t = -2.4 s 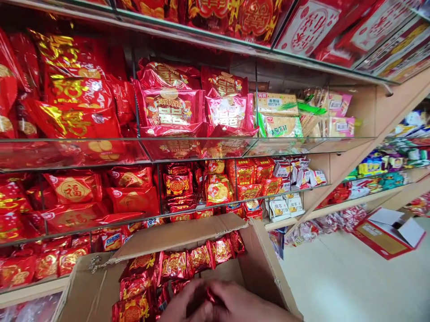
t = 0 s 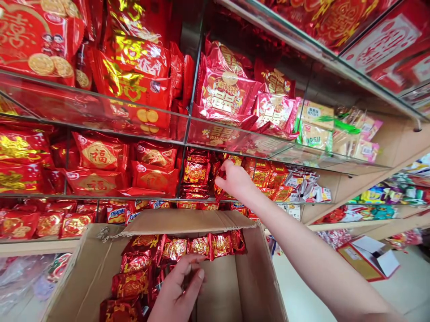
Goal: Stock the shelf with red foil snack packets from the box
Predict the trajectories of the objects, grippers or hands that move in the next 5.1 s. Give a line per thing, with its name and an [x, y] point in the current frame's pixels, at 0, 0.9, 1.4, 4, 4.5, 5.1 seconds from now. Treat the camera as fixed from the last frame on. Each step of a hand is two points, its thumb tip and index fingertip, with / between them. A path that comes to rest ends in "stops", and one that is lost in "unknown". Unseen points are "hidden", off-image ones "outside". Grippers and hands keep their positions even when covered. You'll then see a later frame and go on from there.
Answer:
red foil snack packet: hidden hidden hidden [187, 274] [181, 288] [188, 286]
left hand: [203, 269]/[205, 262] [208, 278]/[211, 271] [206, 280]/[210, 274] [180, 270]/[183, 275] [184, 262]/[186, 264] [188, 253]/[186, 250]

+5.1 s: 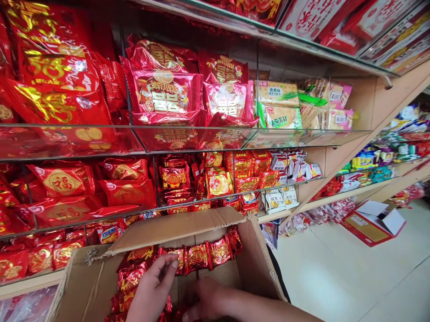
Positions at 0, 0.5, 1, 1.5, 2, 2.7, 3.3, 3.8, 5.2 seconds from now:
red foil snack packet: [182, 293] [184, 291] [189, 272] [186, 270] [188, 264] [192, 290] [187, 264] [194, 186] [196, 188]
left hand: [179, 261]/[179, 257] [171, 256]/[181, 255] [172, 260]/[179, 262] [167, 259]/[177, 271] [180, 267]/[174, 240] [182, 264]/[181, 257] [175, 263]/[168, 245] [164, 260]/[164, 252] [181, 262]/[182, 260]
right hand: outside/[185, 316] [197, 267]/[202, 270] [200, 248]/[199, 265] [208, 249]/[200, 257] [213, 273]/[210, 260] [195, 298]/[192, 282] [197, 259]/[197, 261] [199, 189]/[207, 191] [201, 184]/[199, 179]

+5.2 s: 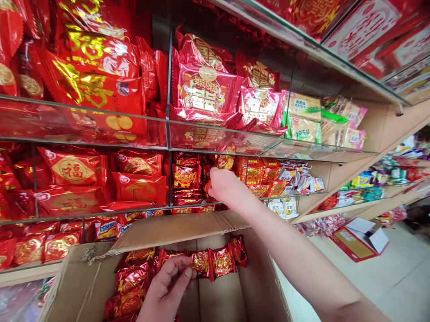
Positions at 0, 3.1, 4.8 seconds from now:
red foil snack packet: [222, 261] hidden [200, 264]
left hand: [193, 267]/[191, 264] [191, 298]/[195, 291] [190, 273]/[184, 262]
right hand: [215, 186]/[212, 180] [203, 284]/[198, 263] [209, 284]/[204, 261]

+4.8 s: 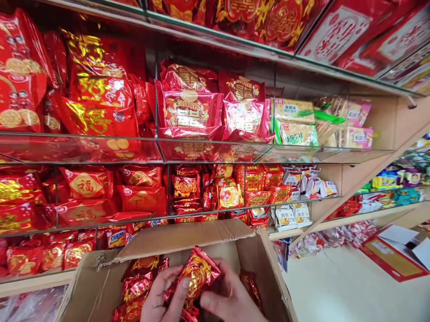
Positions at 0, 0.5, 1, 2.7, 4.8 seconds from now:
red foil snack packet: hidden [227, 314] [227, 314] [219, 302] [196, 191]
right hand: [204, 295]/[202, 271] [198, 191]/[193, 182] [186, 194]/[182, 178] [213, 316]/[211, 310] [191, 194]/[192, 185]

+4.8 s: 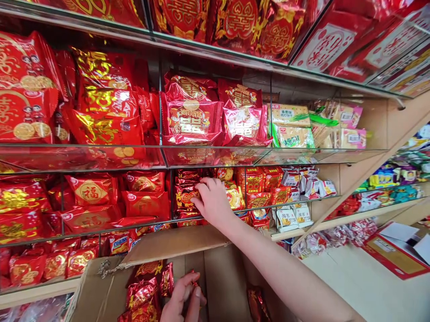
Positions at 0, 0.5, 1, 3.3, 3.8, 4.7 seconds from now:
red foil snack packet: hidden hidden hidden outside [206, 291] [200, 306]
right hand: [193, 197]/[194, 188] [190, 303]/[187, 294] [201, 316]/[201, 312] outside [223, 271]/[222, 292] [218, 297]/[217, 278]

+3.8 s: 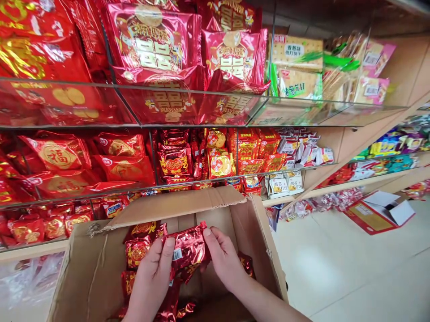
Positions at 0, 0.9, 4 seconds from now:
red foil snack packet: [188, 248] [182, 259] hidden
left hand: [176, 242]/[174, 257] [168, 243]/[173, 234] [161, 265]/[164, 253]
right hand: [204, 231]/[204, 248] [198, 252]/[199, 237] [190, 148]/[191, 141]

